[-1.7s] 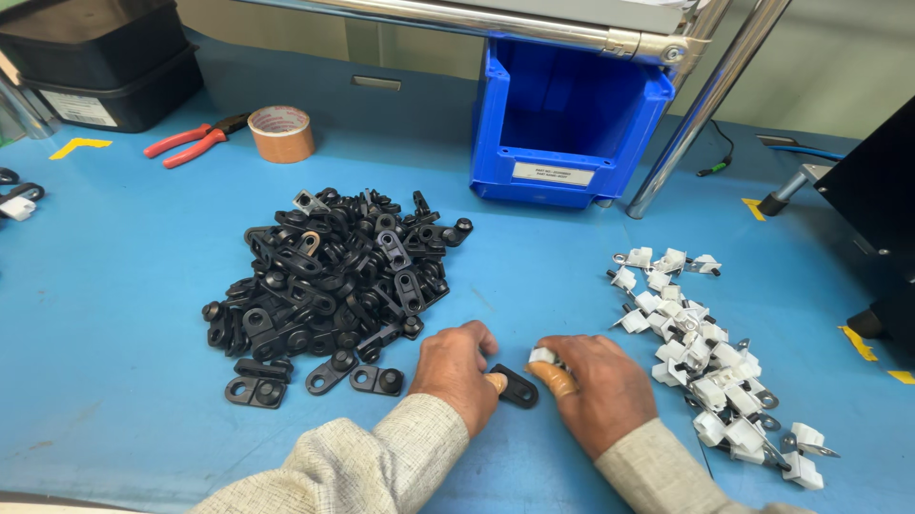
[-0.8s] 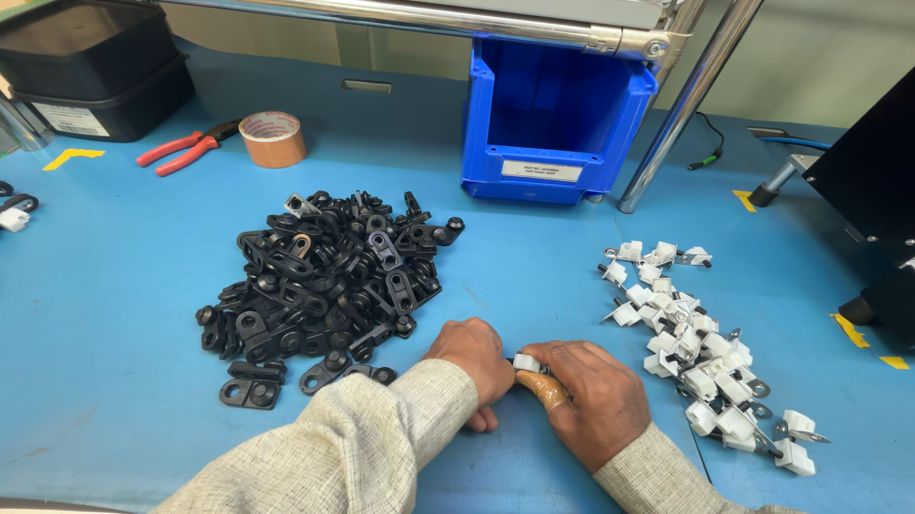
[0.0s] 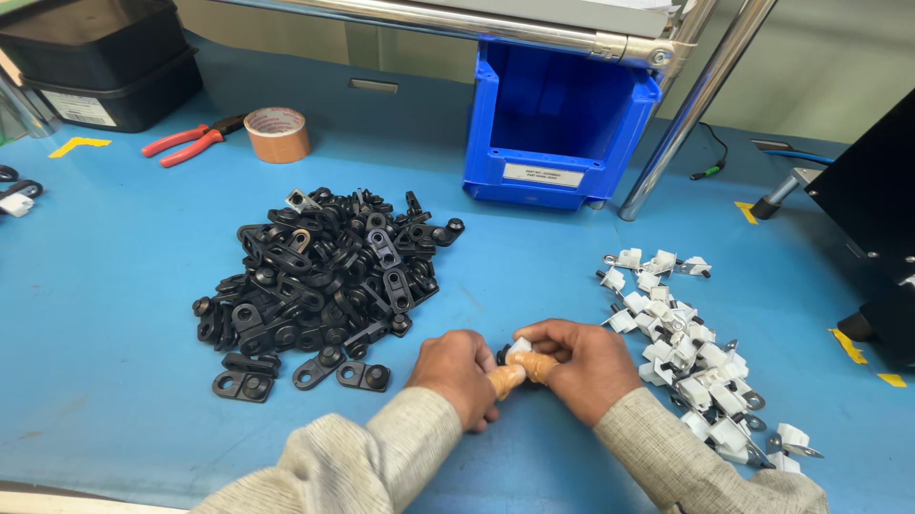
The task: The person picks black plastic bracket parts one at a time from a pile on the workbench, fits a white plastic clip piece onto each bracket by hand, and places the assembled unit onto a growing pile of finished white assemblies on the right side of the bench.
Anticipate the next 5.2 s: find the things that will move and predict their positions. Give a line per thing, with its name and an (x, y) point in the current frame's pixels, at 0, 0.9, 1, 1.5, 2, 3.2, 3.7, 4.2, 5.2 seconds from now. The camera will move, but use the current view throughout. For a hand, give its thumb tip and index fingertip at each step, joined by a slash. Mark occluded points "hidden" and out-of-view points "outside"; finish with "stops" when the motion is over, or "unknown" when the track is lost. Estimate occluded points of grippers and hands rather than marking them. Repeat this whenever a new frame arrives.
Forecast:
black plastic bracket: (505, 356) (515, 379) (516, 374) (510, 368) (509, 360) (512, 353) (502, 350) (497, 347) (491, 347)
white clip with metal tab: (519, 350) (520, 343) (521, 339) (520, 342) (506, 349) (513, 359) (506, 355) (503, 352) (495, 348)
left hand: (503, 374)/(491, 376) (507, 352)/(499, 360) (512, 354)/(492, 349) (511, 370)/(505, 338) (510, 374)/(508, 331) (516, 381)/(517, 345) (512, 377)/(509, 344) (510, 372)/(502, 344) (507, 360)/(486, 341)
right hand: (520, 359)/(519, 339) (521, 357)/(520, 336) (524, 355)/(518, 330) (528, 361)/(520, 342) (530, 343)/(523, 350) (540, 366)/(529, 360) (538, 367)/(524, 361) (531, 364)/(522, 357) (532, 355)/(516, 350)

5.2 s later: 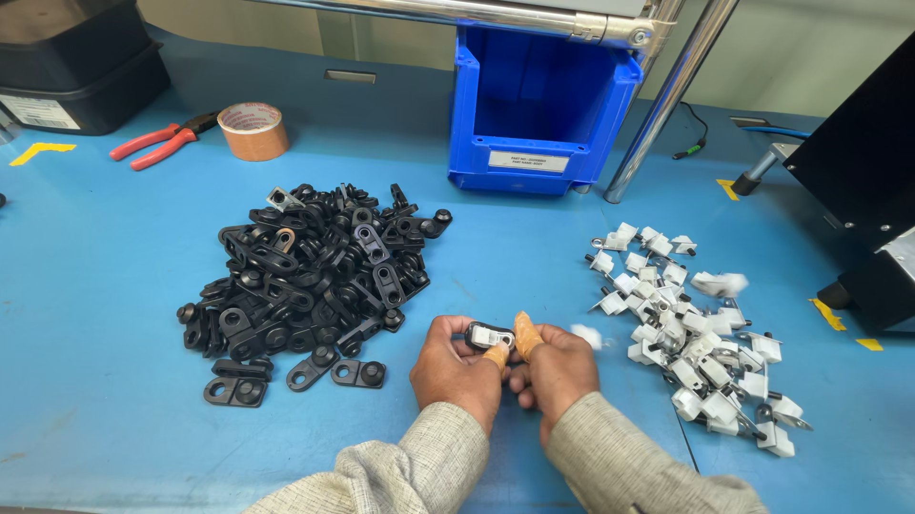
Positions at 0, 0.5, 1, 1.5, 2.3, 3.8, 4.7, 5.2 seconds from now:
black plastic bracket: (485, 336) (516, 333) (500, 322) (505, 324) (512, 344) (513, 351) (507, 343) (504, 347)
white clip with metal tab: (489, 337) (512, 333) (501, 327) (505, 327) (510, 355) stops
left hand: (501, 348)/(480, 330) (500, 345)/(490, 339) (502, 336)/(495, 343) (502, 341)/(495, 340) (529, 368)/(500, 363) (522, 358)/(507, 352) (513, 347)/(497, 350) (523, 358)/(502, 353)
right hand: (526, 342)/(510, 338) (532, 315)/(521, 325) (520, 328)/(514, 325) (530, 329)/(517, 330) (521, 321)/(518, 335) (550, 377)/(546, 333) (527, 389)/(530, 333) (527, 333)/(524, 334)

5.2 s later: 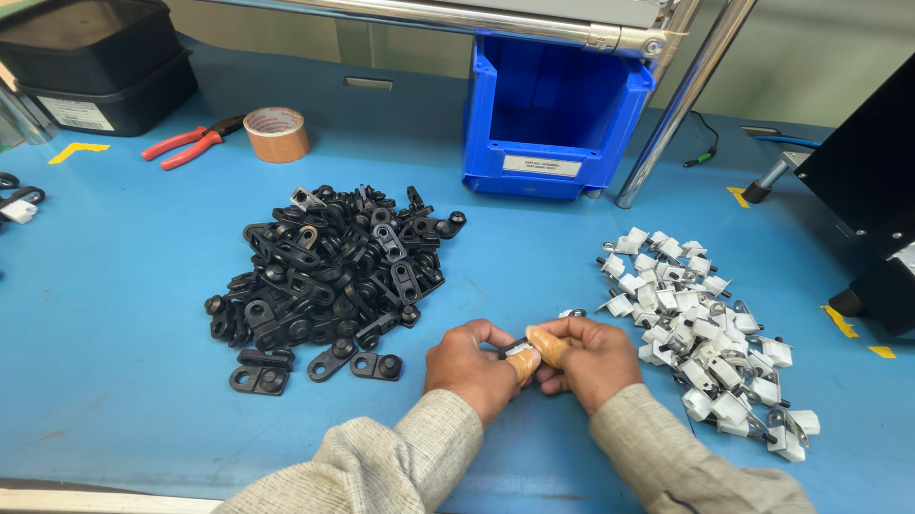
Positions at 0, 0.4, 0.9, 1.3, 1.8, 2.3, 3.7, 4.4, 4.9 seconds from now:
black plastic bracket: (515, 348) (523, 346) (527, 349) (527, 334) (518, 333) (504, 322) (507, 339) (26, 259) (93, 209)
white clip with metal tab: (519, 351) (524, 349) (527, 345) (527, 338) (519, 338) (503, 326) (507, 341) (45, 265) (99, 218)
white clip with metal tab: (569, 319) (569, 319) (569, 319) (569, 319) (569, 319) (569, 319) (569, 319) (569, 319) (541, 339)
left hand: (533, 359)/(513, 354) (533, 361)/(514, 349) (528, 373)/(520, 339) (518, 341)/(515, 337) (515, 346)/(508, 339) (496, 331)/(493, 336) (509, 358)/(495, 336) (70, 251)/(42, 229) (402, 390)/(400, 353)
right hand: (537, 335)/(534, 336) (543, 364)/(540, 330) (536, 364)/(527, 339) (545, 340)/(534, 308) (534, 349)/(525, 348) (518, 400)/(505, 351) (523, 357)/(522, 322) (543, 355)/(538, 336) (544, 365)/(554, 324)

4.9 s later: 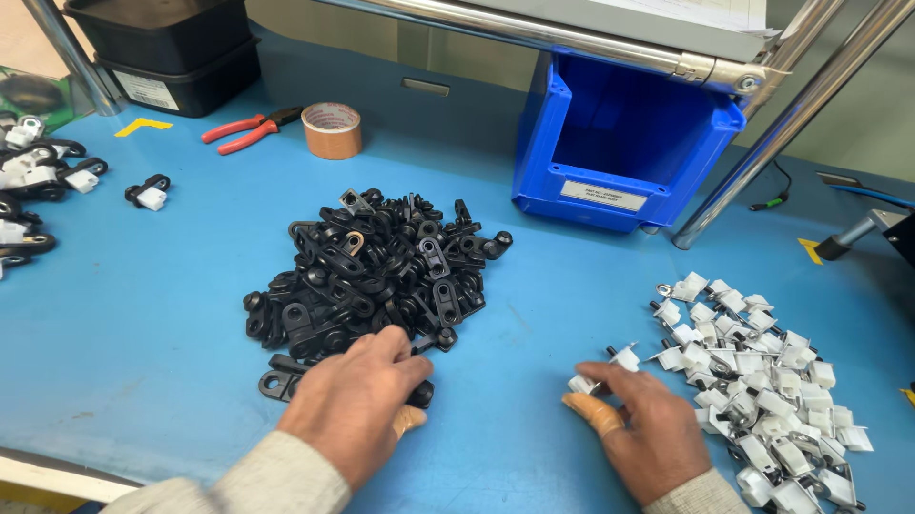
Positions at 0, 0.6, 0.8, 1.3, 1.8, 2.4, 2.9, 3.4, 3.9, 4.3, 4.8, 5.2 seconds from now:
black plastic bracket: (417, 393) (495, 399) (495, 401) (481, 395) (526, 408) (549, 424) (544, 427) (537, 395) (543, 416) (542, 391) (544, 391) (550, 394)
white clip with metal tab: (582, 384) (619, 402) (620, 399) (612, 399) (600, 388) (569, 407) (560, 414) (558, 391) (561, 390) (566, 387) stops
left hand: (425, 411)/(427, 371) (494, 382)/(496, 366) (498, 377)/(497, 368) (472, 394)/(472, 376) (503, 393)/(507, 388) (520, 417)/(510, 435) (529, 389)/(521, 411) (559, 420)/(520, 433) (529, 393)/(528, 410) (561, 414)/(530, 423) (558, 407)/(527, 406) (546, 403)/(544, 378)
right hand: (573, 403)/(589, 361) (614, 422)/(629, 396) (606, 412)/(627, 376) (600, 417)/(620, 375) (585, 405)/(600, 371) (575, 435)/(567, 391) (558, 424)/(547, 390) (555, 406)/(552, 375) (559, 402)/(551, 371) (572, 408)/(556, 361) (560, 399)/(555, 368) (571, 396)/(556, 359)

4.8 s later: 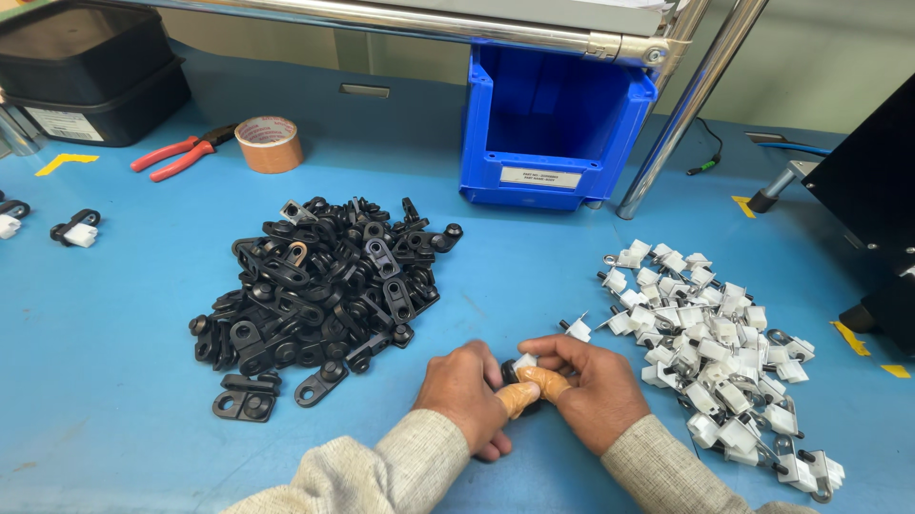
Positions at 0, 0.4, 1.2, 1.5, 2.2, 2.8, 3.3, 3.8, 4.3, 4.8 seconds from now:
black plastic bracket: (512, 373) (516, 375) (507, 352) (512, 353) (508, 373) (500, 370) (496, 361) (487, 364) (487, 355) (491, 370)
white clip with metal tab: (525, 363) (521, 359) (526, 346) (529, 347) (505, 371) (501, 377) (495, 369) (484, 362) (487, 357) (494, 373)
left hand: (527, 386)/(499, 390) (514, 384)/(511, 360) (539, 373)/(531, 381) (531, 377)/(511, 355) (515, 398)/(511, 355) (507, 400)/(504, 360) (504, 390)/(502, 359) (495, 377)/(485, 354) (497, 369)/(481, 352) (502, 387)/(494, 358)
right hand: (531, 379)/(523, 350) (537, 374)/(519, 340) (533, 359)/(530, 340) (530, 359)/(538, 342) (527, 378)/(519, 378) (544, 402)/(522, 369) (525, 390)/(516, 386) (520, 375)/(507, 374) (527, 373)/(515, 369) (525, 371)/(522, 373)

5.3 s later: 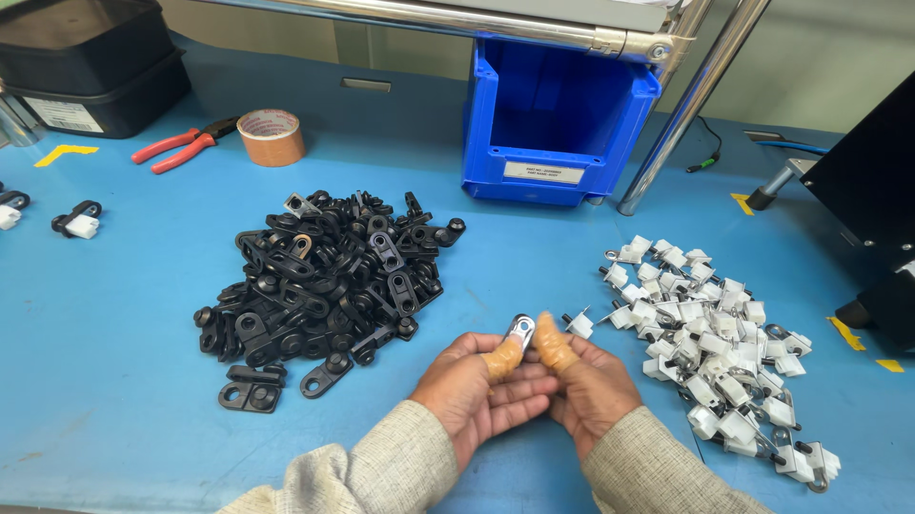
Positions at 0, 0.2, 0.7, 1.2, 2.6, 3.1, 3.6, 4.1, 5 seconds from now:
black plastic bracket: (520, 327) (522, 328) (516, 334) (512, 347) (501, 323) (479, 353) (48, 280) (19, 233) (19, 233)
white clip with metal tab: (520, 333) (519, 332) (515, 340) (511, 350) (499, 327) (471, 345) (24, 262) (7, 240) (7, 240)
white clip with metal tab: (580, 326) (580, 326) (580, 326) (580, 326) (580, 326) (583, 322) (585, 320) (569, 326) (552, 335)
black plastic bracket: (249, 397) (249, 397) (249, 397) (249, 397) (249, 397) (249, 397) (249, 397) (249, 397) (422, 351)
left hand: (513, 338)/(516, 347) (520, 341)/(515, 349) (508, 350)/(507, 356) (518, 355)/(504, 360) (500, 329)/(495, 342) (477, 361)/(474, 343) (48, 292)/(44, 281) (177, 339)/(157, 328) (420, 369)/(420, 335)
right hand: (549, 331)/(531, 345) (537, 345)/(526, 342) (538, 330)/(527, 343) (540, 330)/(528, 350) (533, 350)/(530, 322) (540, 330)/(538, 325) (576, 335)/(576, 305) (560, 344)/(568, 313) (548, 352)/(553, 318)

